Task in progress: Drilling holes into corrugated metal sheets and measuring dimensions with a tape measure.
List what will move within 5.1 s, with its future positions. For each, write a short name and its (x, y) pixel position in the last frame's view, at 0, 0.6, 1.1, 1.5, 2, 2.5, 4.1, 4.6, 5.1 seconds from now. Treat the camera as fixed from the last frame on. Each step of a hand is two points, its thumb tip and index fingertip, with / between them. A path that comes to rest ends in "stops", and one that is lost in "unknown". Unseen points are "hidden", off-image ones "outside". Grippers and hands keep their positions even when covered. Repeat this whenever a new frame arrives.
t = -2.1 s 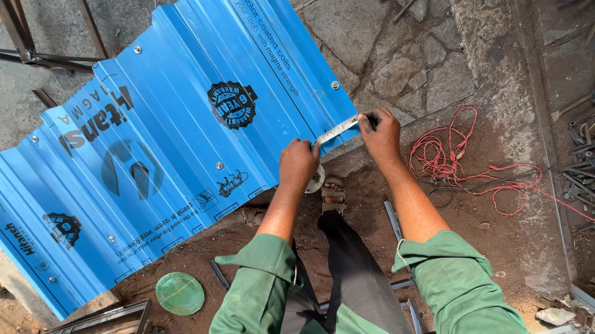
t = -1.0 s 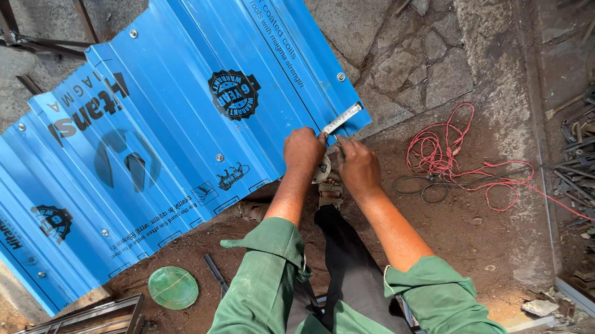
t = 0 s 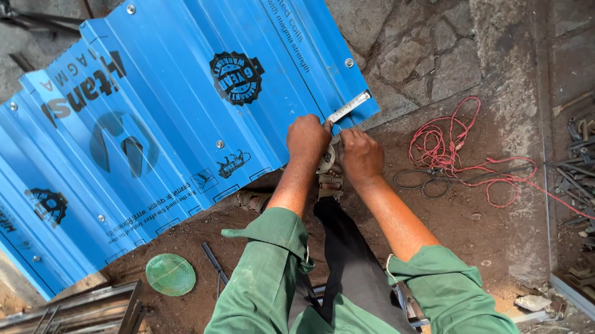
blue and white tape measure: (326, 160) (330, 157) (310, 223) (253, 257) (179, 268) (178, 239) (381, 133) stops
thin metal marking scriber: (341, 142) (338, 169) (335, 192) (278, 229) hidden hidden hidden hidden hidden
left hand: (332, 125)/(318, 137) (334, 124)/(320, 130) (301, 194)/(304, 196) (232, 240)/(239, 237) (149, 264)/(157, 257) (93, 272)/(101, 268) unknown
right hand: (347, 134)/(346, 135) (376, 197)/(374, 188) (335, 201)/(336, 196) (281, 235)/(273, 223) (174, 286)/(156, 273) (179, 247)/(158, 242) (387, 146)/(378, 134) (383, 143)/(375, 131) (381, 141)/(372, 129)

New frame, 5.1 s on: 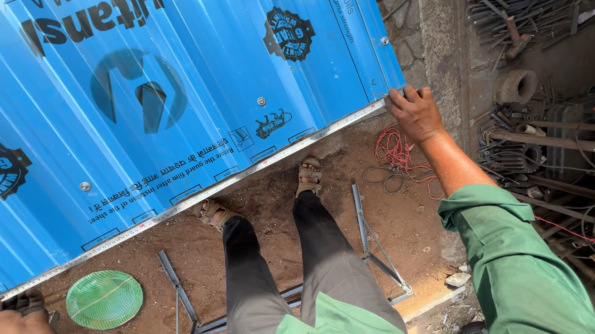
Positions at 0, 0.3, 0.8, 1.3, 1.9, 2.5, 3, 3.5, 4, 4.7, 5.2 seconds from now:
blue and white tape measure: (391, 99) (393, 97) (381, 131) (340, 207) (321, 214) (80, 269) (62, 269) (59, 262) (50, 258) (41, 265) (42, 268)
thin metal marking scriber: hidden hidden hidden hidden (366, 146) (236, 203) (156, 258) (133, 256) outside outside outside
left hand: outside outside/(5, 298) (16, 306)/(29, 301) (342, 193)/(325, 171) (320, 190)/(322, 193) (43, 288)/(54, 273) (24, 281)/(38, 267) (30, 272)/(40, 265) (26, 272)/(41, 265) (21, 280)/(32, 271) (23, 280)/(35, 273)
right hand: (395, 107)/(388, 98) (396, 105)/(391, 96) (384, 132)/(374, 124) (325, 211)/(329, 191) (367, 165)/(361, 157) (250, 210)/(247, 205) (164, 267)/(170, 262) (132, 253)/(143, 249) outside outside outside

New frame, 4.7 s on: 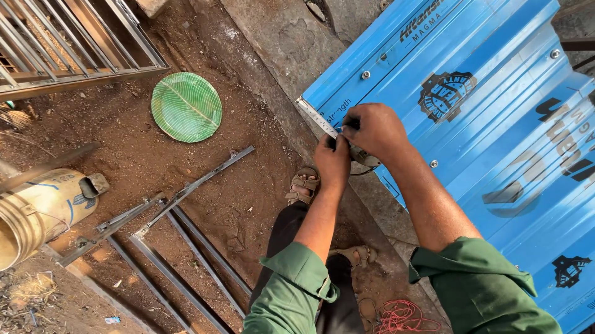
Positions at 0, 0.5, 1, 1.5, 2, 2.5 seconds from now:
blue and white tape measure: (364, 158) (362, 159) (363, 161) (374, 163) (387, 203) (393, 205)
left hand: (340, 136)/(343, 138) (340, 136)/(342, 142) (342, 134)/(345, 138) (351, 151)/(351, 156) (369, 153)/(365, 155) (346, 133)/(336, 121)
right hand: (346, 130)/(347, 123) (345, 132)/(347, 123) (345, 134)/(347, 127) (404, 152)/(400, 145) (372, 216)/(401, 173) (384, 212)/(403, 181)

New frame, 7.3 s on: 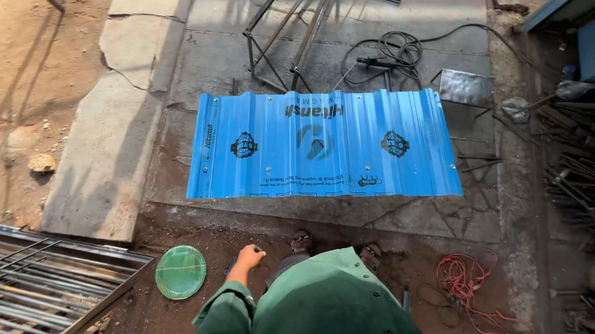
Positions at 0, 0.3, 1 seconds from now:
left hand: (265, 252)/(261, 252) (270, 227)/(264, 225) (427, 197)/(437, 185)

